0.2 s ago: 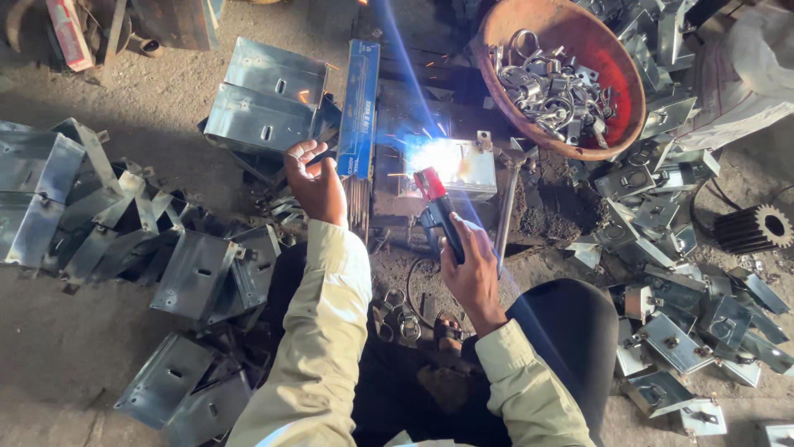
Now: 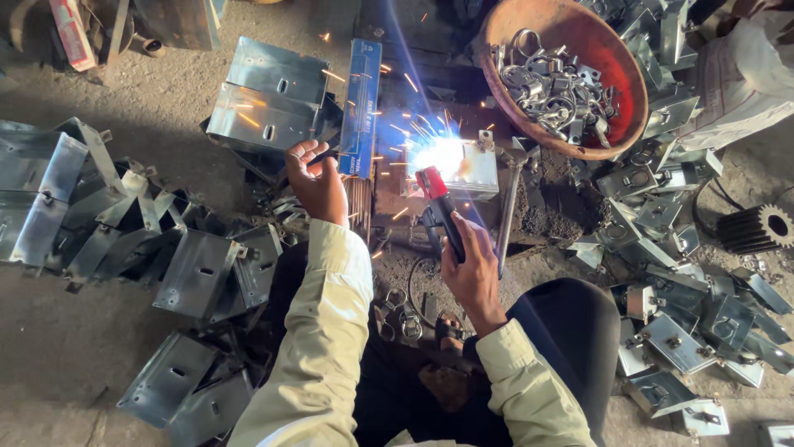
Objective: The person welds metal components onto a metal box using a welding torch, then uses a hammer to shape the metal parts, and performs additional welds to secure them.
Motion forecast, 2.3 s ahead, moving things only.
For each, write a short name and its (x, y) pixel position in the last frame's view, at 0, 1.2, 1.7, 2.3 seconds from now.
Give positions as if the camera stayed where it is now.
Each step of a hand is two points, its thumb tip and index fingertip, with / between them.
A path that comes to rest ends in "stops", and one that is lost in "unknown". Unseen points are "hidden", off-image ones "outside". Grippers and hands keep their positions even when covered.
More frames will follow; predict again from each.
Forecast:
red and black welding electrode holder: (443, 216) (670, 321) (656, 348) hidden
shiny metal box: (455, 168) (456, 168) (476, 176) (747, 313)
left hand: (331, 159)/(313, 143) (415, 206)/(402, 136) (433, 187)/(425, 192) (670, 361)/(652, 318)
right hand: (448, 241)/(456, 212) (694, 337)/(660, 316) (642, 331)/(638, 326) (660, 352)/(664, 349)

